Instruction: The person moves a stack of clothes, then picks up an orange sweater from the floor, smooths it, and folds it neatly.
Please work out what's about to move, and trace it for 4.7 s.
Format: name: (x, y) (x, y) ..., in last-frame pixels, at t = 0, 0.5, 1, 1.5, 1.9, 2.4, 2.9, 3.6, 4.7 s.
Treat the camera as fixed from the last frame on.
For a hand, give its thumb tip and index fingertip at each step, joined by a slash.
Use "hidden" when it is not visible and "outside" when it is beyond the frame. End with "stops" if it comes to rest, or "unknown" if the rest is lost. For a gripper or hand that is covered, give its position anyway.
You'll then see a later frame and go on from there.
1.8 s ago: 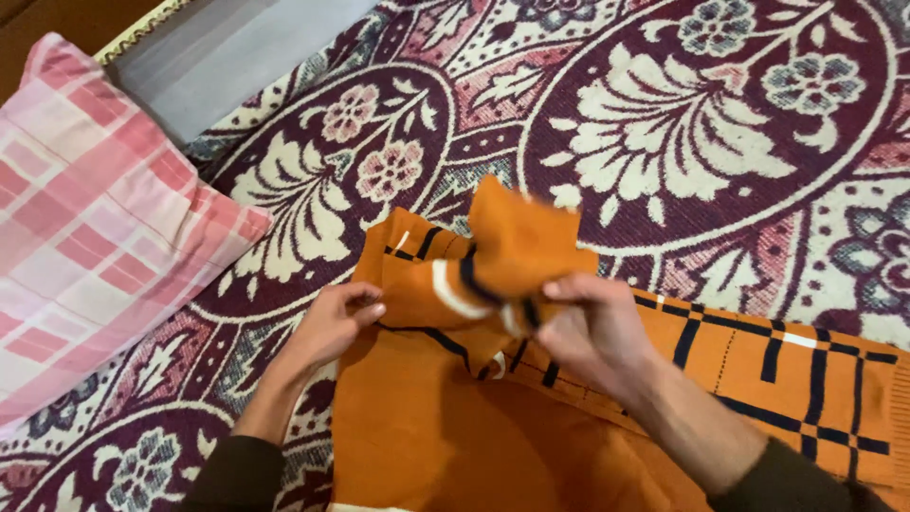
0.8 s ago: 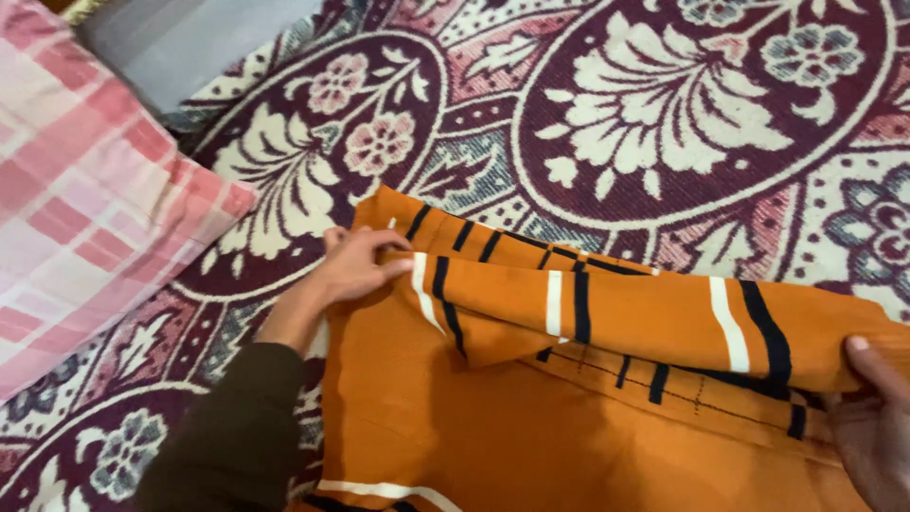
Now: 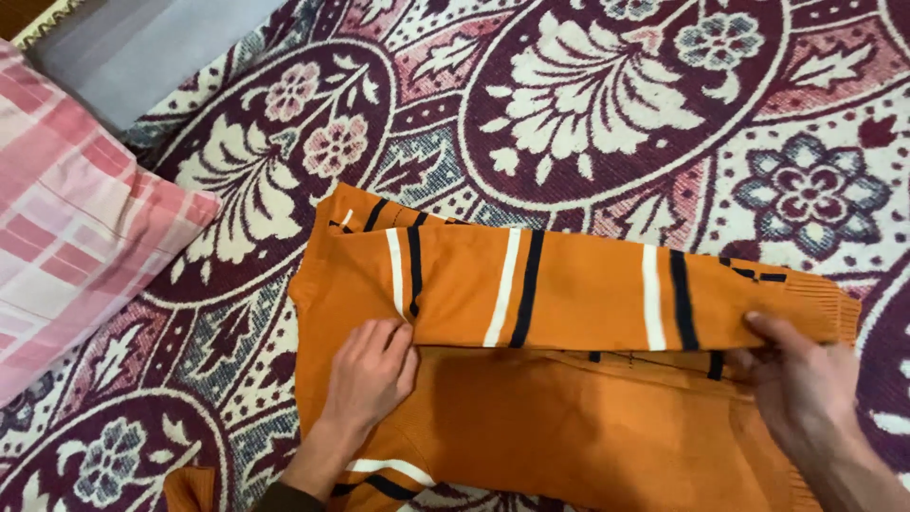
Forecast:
orange patterned sweater: (555, 363) (569, 366) (568, 374) (556, 372) (560, 368) (558, 365) (555, 364) (550, 368) (558, 300)
left hand: (411, 347)/(409, 334) (438, 347)/(436, 340) (417, 323)/(406, 314) (361, 217)/(373, 220) (369, 213)/(378, 200) (519, 277)/(504, 233) (406, 227)/(385, 196) (451, 481)/(435, 430) (428, 268)/(445, 246)
right hand: (756, 315)/(782, 319) (774, 313)/(786, 318) (784, 346)/(798, 342) (815, 326)/(823, 329) (817, 310)/(850, 307) (612, 300)/(636, 248) (667, 287)/(709, 241) (683, 499)/(675, 431) (800, 294)/(789, 269)

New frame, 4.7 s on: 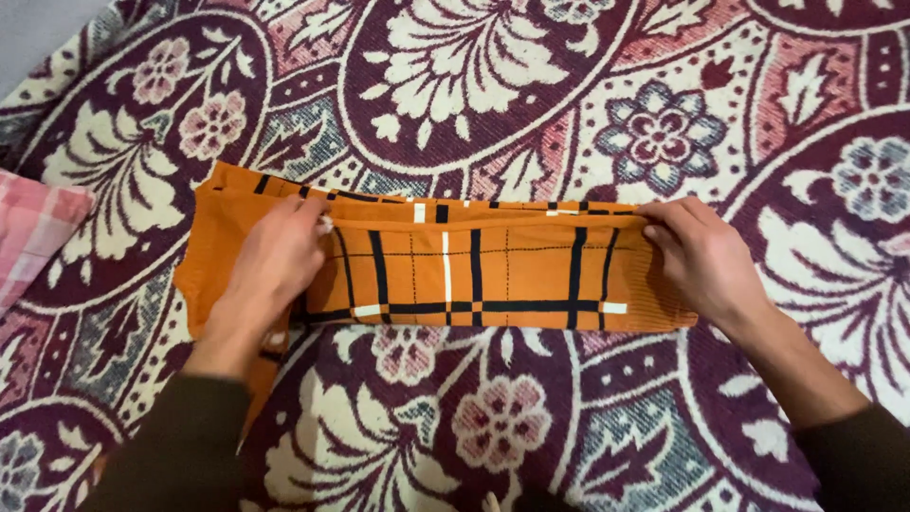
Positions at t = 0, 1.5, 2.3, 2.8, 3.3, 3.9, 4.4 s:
orange patterned sweater: (441, 263) (441, 269) (402, 258) (382, 252) (414, 252) (429, 252) (441, 256)
left hand: (314, 245)/(330, 222) (311, 234)/(302, 235) (242, 298)/(240, 275) (237, 285)/(212, 261) (244, 285)/(239, 284) (236, 292)/(237, 291) (246, 302)/(236, 294)
right hand: (649, 232)/(640, 211) (283, 358)/(283, 323) (480, 179)/(440, 187) (488, 239)/(470, 242) (540, 238)/(554, 228) (637, 233)/(644, 230) (667, 276)/(691, 277)

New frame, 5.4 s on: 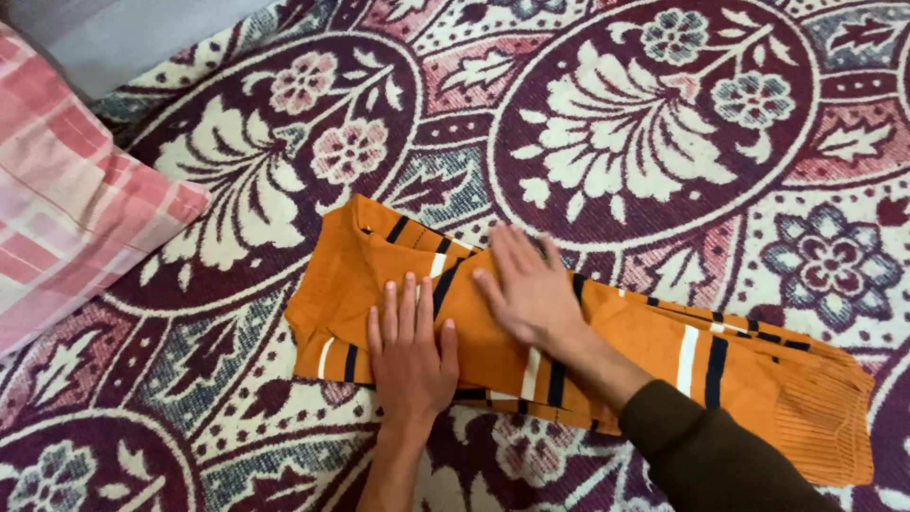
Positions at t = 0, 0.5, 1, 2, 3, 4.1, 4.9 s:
orange patterned sweater: (569, 348) (532, 336) (535, 335) (555, 354) (532, 348) (522, 332) (512, 327)
left hand: (449, 321)/(425, 278) (401, 324)/(387, 303) (335, 329)/(352, 347) (317, 346)/(321, 342) (435, 323)/(399, 285) (360, 249)/(363, 248) (396, 247)/(387, 213)
right hand: (474, 274)/(490, 230) (481, 404)/(476, 371) (503, 410)/(490, 385) (807, 432)/(792, 389) (470, 291)/(485, 266) (476, 336)/(475, 274) (412, 253)/(412, 242)

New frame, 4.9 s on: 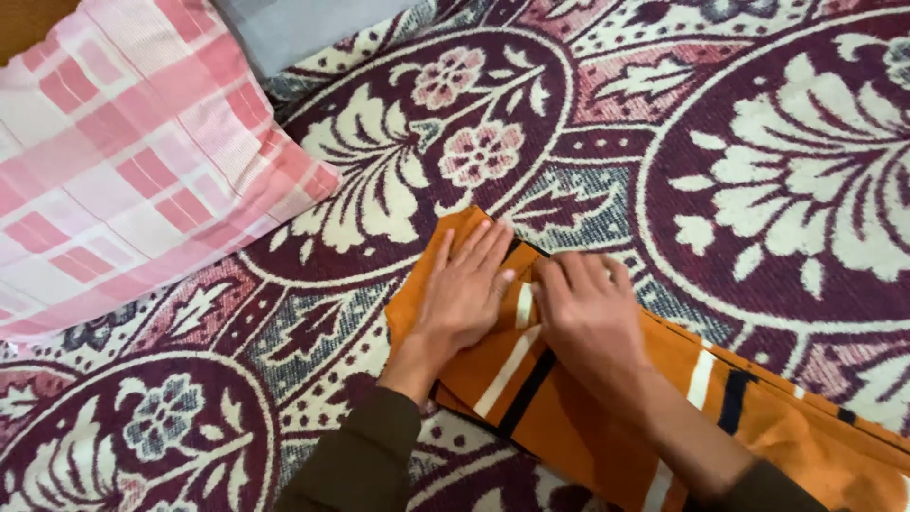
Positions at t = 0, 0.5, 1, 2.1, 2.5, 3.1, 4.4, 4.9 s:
orange patterned sweater: (640, 398) (740, 458) (685, 447) (652, 416) (656, 425) (677, 424) (666, 431) (681, 443)
left hand: (518, 271)/(514, 230) (572, 332)/(564, 277) (616, 438)/(607, 374) (682, 432)/(679, 368) (669, 406)/(667, 355) (719, 434)/(727, 373) (709, 433)/(718, 370) (707, 431)/(709, 372)
right hand: (536, 282)/(537, 269) outside outside outside outside outside outside outside

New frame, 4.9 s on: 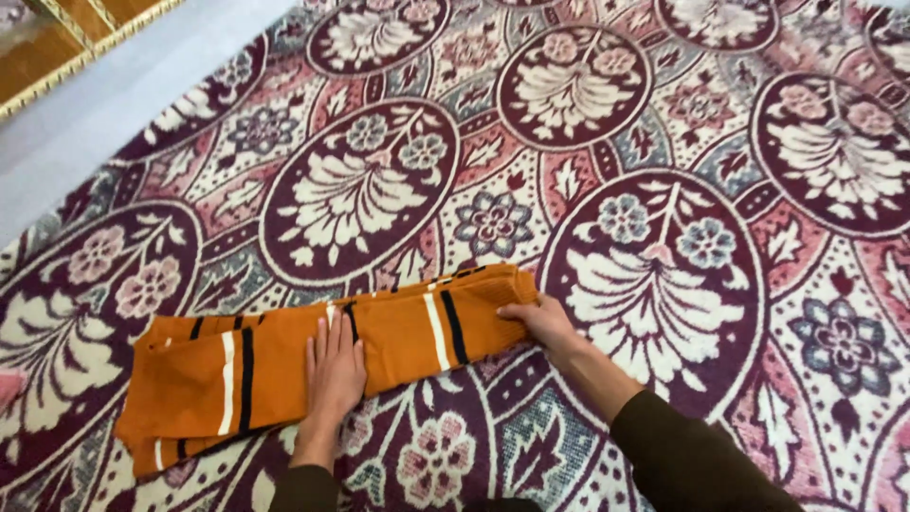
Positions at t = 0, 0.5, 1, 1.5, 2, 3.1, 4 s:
orange patterned sweater: (334, 356) (373, 344) (315, 360) (314, 361) (321, 358) (372, 336) (368, 350)
left hand: (361, 344)/(348, 317) (404, 358)/(390, 326) (353, 329)/(375, 331) (353, 347)/(329, 338) (256, 389)/(263, 410) (327, 338)/(307, 354) (311, 381)/(313, 392)
right hand: (489, 311)/(512, 300) (541, 276)/(553, 257) (362, 389)/(351, 344) (354, 356)/(348, 321) (355, 361)/(348, 331) (433, 328)/(446, 312) (416, 320)/(443, 304)

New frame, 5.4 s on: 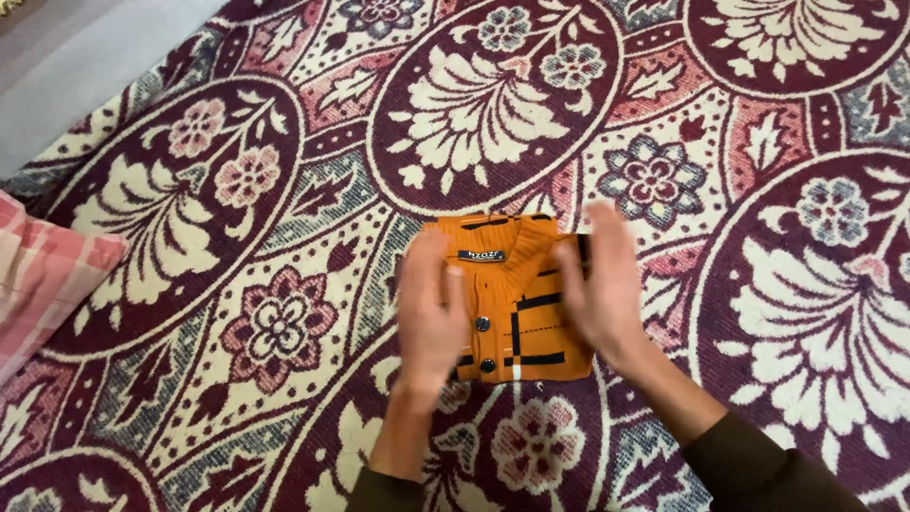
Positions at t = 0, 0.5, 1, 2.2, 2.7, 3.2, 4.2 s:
left hand: (450, 272)/(446, 239) (479, 266)/(460, 234) (455, 304)/(430, 310) unknown
right hand: (539, 247)/(551, 237) (496, 264)/(485, 225) (555, 311)/(567, 316) unknown

